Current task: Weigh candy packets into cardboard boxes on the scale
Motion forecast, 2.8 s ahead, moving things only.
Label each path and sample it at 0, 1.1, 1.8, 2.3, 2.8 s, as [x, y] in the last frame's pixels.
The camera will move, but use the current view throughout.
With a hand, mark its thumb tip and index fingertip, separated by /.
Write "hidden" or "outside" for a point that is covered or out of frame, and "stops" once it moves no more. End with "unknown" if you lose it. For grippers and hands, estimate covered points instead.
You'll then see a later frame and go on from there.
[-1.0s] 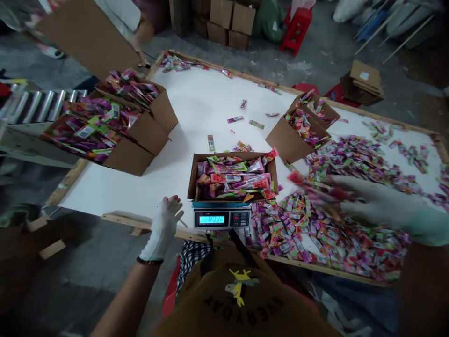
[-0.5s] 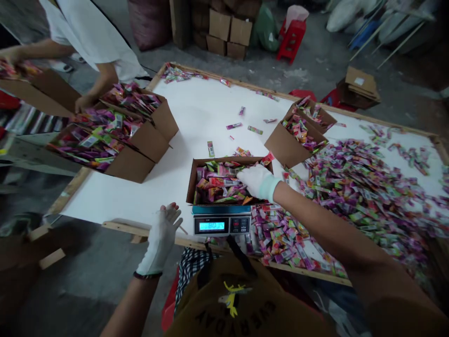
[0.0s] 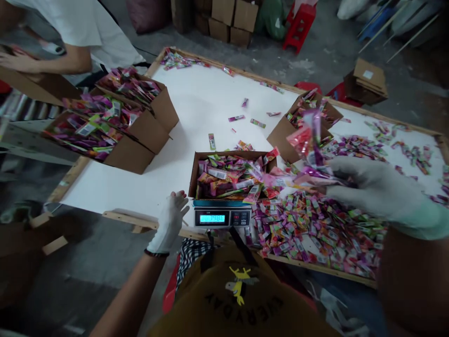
left hand: [172, 194]/[182, 195] [168, 193]/[178, 193] [166, 199]/[176, 199] [169, 194]/[179, 194] [167, 184]/[174, 180]
right hand: [317, 186]/[312, 180] [322, 191]/[314, 173] [300, 180]/[283, 168] [281, 178]/[272, 171] [250, 174]/[252, 174]

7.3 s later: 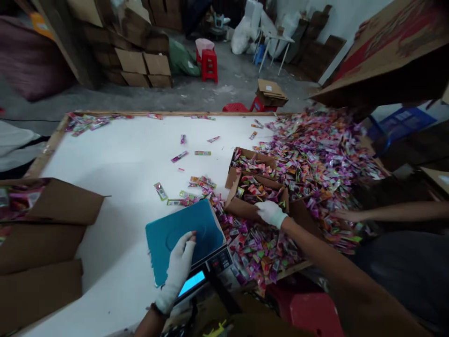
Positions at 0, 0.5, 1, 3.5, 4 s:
open cardboard box of candy: [256, 198] [212, 220] [174, 238] [183, 233] [183, 233]
right hand: [257, 213]/[255, 212] [224, 257]/[216, 255] [225, 241]/[218, 229] [256, 260]/[259, 245] [238, 235]/[233, 216]

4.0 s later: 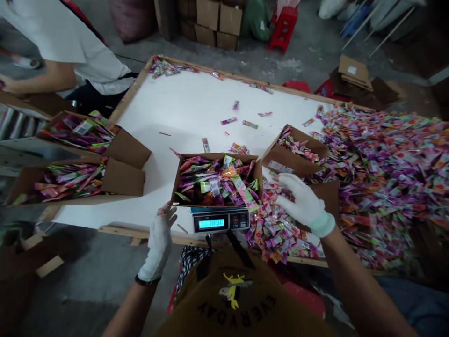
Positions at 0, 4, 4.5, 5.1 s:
open cardboard box of candy: [295, 154] [209, 175] [219, 178] [219, 178]
right hand: [270, 197]/[270, 181] [221, 191]/[220, 192] [270, 209]/[287, 208] [269, 192]/[269, 190]

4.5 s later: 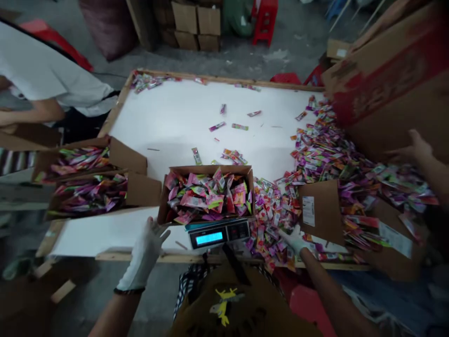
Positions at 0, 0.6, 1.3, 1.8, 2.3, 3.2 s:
left hand: [150, 222]/[158, 222] [139, 229]/[148, 227] [166, 196]/[175, 177] [152, 196]/[161, 179] [127, 213]/[139, 205] [140, 221]/[153, 213]
right hand: [270, 218]/[289, 213] [267, 199]/[267, 196] [228, 203]/[223, 185] [269, 199]/[270, 183] [296, 197]/[295, 177] [315, 209]/[307, 199]

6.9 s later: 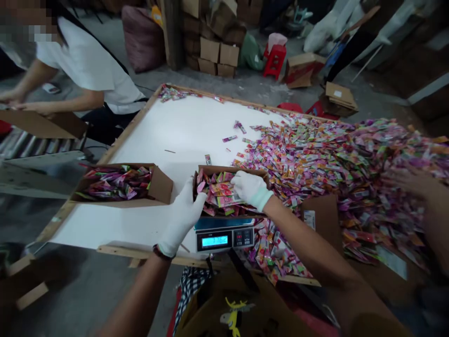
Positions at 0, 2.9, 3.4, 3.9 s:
open cardboard box of candy: [230, 191] hidden hidden [119, 177]
open cardboard box of candy: [326, 225] [336, 229] [280, 193] [221, 194]
left hand: [203, 192]/[198, 176] [316, 201]/[309, 202] unknown
right hand: [234, 186]/[233, 187] [333, 266]/[325, 260] [287, 231]/[278, 224] [257, 218]/[247, 212]

